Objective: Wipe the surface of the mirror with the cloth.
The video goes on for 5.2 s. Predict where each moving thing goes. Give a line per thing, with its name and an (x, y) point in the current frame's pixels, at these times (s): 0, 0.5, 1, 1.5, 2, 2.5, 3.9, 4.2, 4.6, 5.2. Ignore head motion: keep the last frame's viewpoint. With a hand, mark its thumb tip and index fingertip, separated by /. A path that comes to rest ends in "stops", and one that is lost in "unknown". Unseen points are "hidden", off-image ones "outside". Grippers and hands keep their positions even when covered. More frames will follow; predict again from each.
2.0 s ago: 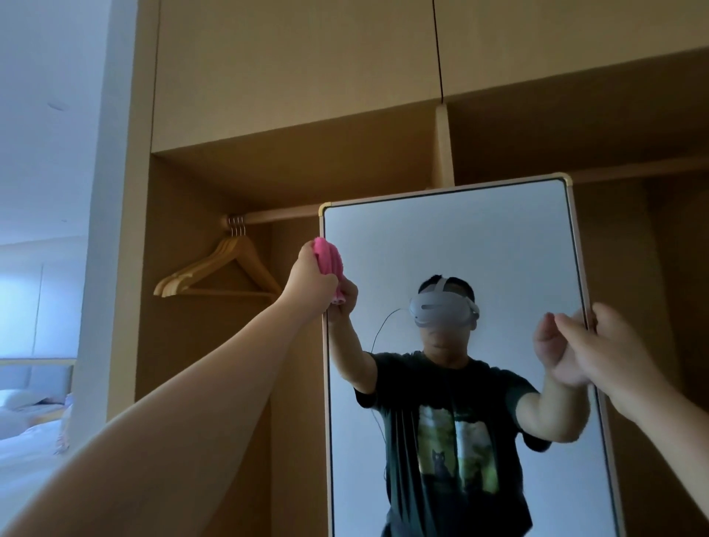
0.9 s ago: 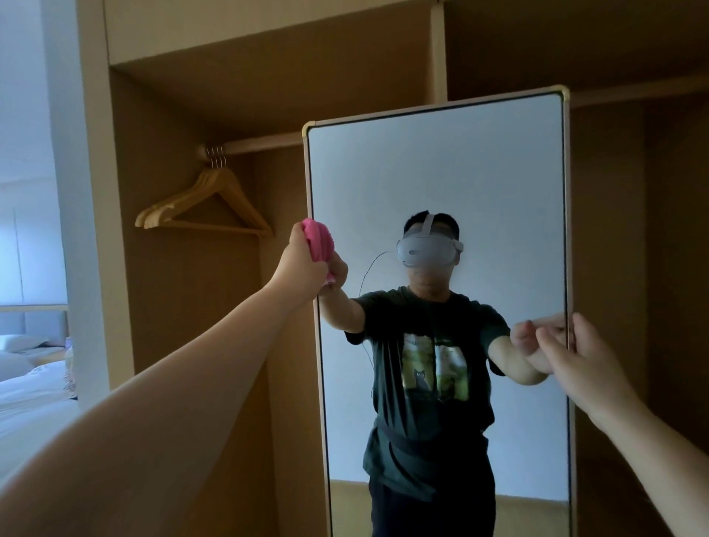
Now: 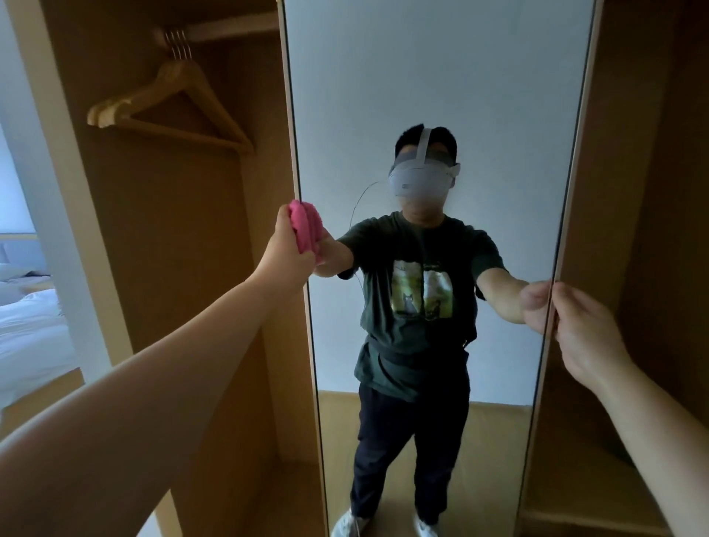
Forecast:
framed full-length mirror: (427, 275) (427, 271) (426, 267) (426, 264) (428, 270) (423, 280) (414, 315) (412, 333) (413, 350) (411, 374)
left hand: (307, 251)/(295, 202) (311, 293)/(299, 246) (308, 320)/(301, 274) (307, 351)/(306, 307) (319, 387)/(315, 347) (321, 413)/(326, 380) (319, 485)/(321, 442) (321, 498)/(330, 463) (323, 523)/(336, 490) outside/(339, 522)
right hand: (556, 279)/(531, 286) (554, 292)/(533, 292) (554, 314)/(525, 316) (554, 340)/(531, 341) (555, 387)/(539, 385) (547, 425)/(532, 422) (539, 478)/(533, 476) (539, 489)/(530, 481) (534, 507)/(531, 497) (535, 521)/(533, 511)

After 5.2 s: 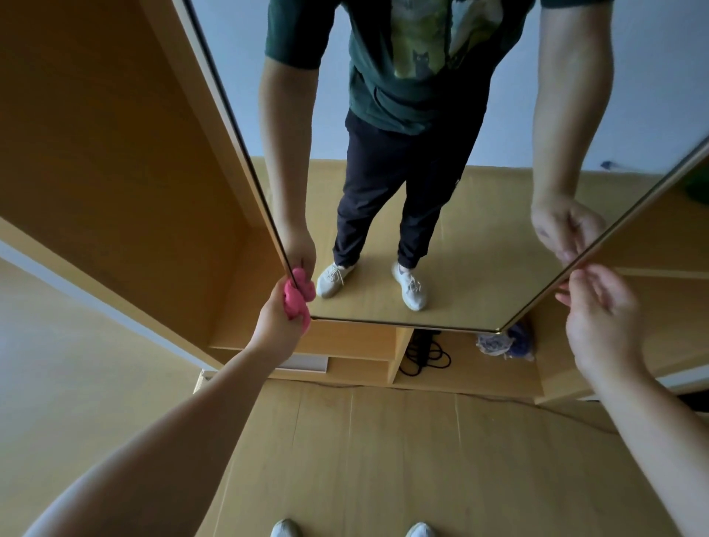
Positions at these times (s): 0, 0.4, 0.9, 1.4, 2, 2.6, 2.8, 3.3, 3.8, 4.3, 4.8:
framed full-length mirror: (432, 55) (429, 81) (421, 86) (429, 89) (447, 93) (451, 87) (445, 67) outside hidden hidden outside
left hand: (297, 307)/(310, 286) (302, 322)/(314, 297) (316, 342)/(320, 301) (343, 336)/(335, 317) (419, 357)/(429, 332) (463, 374)/(480, 351) (458, 382)/(469, 359) (486, 347)/(472, 329) outside unknown
right hand: (578, 274)/(573, 262) (575, 277)/(562, 267) (582, 278)/(567, 267) (574, 278)/(561, 265) (562, 279)/(552, 269) (563, 278)/(551, 263) (563, 280)/(545, 275) (676, 244)/(642, 231) unknown

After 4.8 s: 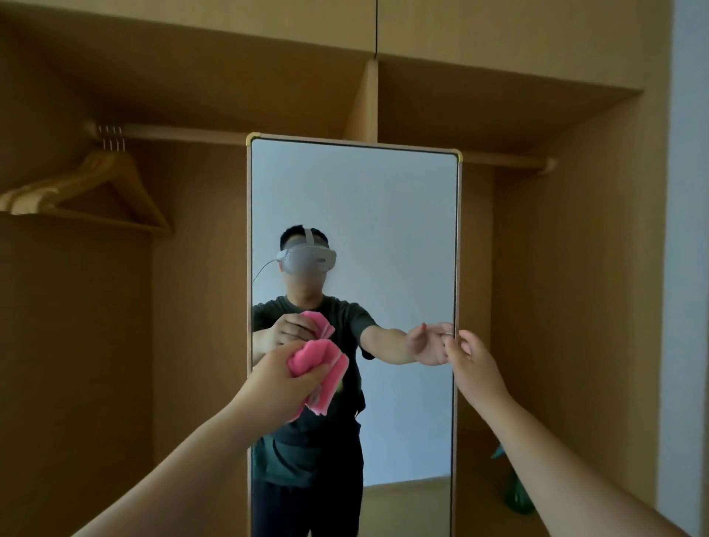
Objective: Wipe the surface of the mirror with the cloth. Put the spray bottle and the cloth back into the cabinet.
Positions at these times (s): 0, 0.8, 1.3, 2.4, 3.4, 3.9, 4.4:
framed full-length mirror: (352, 410) (355, 415) (327, 412) (330, 370) stops
left hand: (326, 366)/(324, 370) (283, 351)/(285, 355) (234, 361)/(235, 358) (249, 352)/(252, 352) (277, 387)/(278, 383) (432, 432)/(429, 418) (492, 439)/(487, 427)
right hand: (446, 334)/(452, 328) (449, 369)/(461, 335) (358, 379)/(380, 349) (317, 356)/(352, 313) (357, 389)/(358, 355) (528, 440)/(515, 413) (598, 455)/(583, 430)

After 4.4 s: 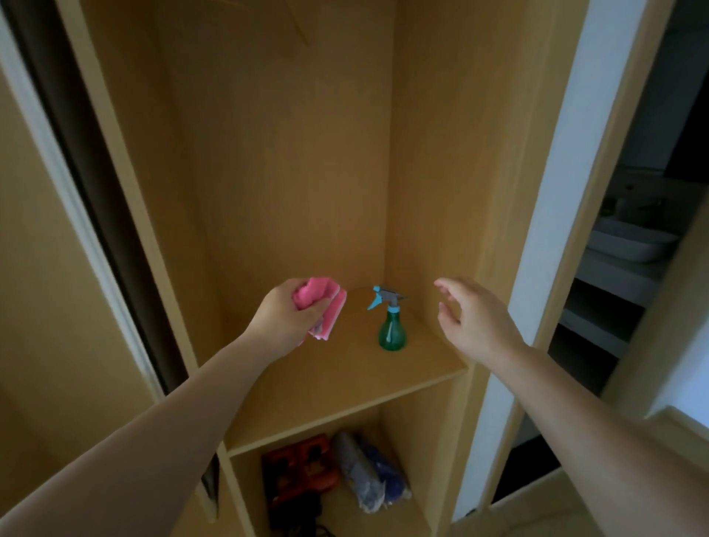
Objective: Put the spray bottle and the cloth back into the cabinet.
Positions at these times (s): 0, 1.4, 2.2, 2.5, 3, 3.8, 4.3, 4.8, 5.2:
green spray bottle: (391, 323) (388, 303) (341, 321) (246, 427) outside outside outside outside outside
left hand: (327, 299)/(325, 287) (334, 281)/(333, 275) (242, 348)/(236, 337) outside/(1, 529) outside outside outside outside outside
right hand: (439, 302)/(433, 278) (383, 292)/(386, 290) (329, 298)/(333, 292) (232, 396)/(235, 385) (45, 519)/(59, 502) outside outside outside outside

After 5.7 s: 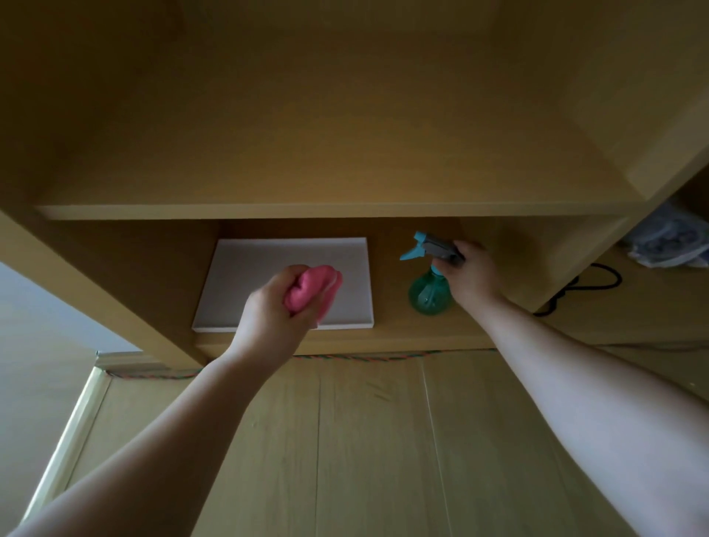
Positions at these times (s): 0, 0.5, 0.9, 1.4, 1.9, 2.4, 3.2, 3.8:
left hand: (330, 292)/(320, 280) (325, 301)/(320, 284) (330, 314)/(315, 294) (327, 318)/(332, 292) (331, 333)/(319, 297) (293, 295)/(309, 309) (254, 291)/(259, 285) (265, 305)/(269, 282)
right hand: (434, 257)/(435, 251) (437, 251)/(440, 243) (443, 263)/(457, 230) (322, 374)/(323, 296) (322, 310)/(303, 313) (313, 306)/(298, 312) (323, 276)/(317, 268) (336, 304)/(324, 279)

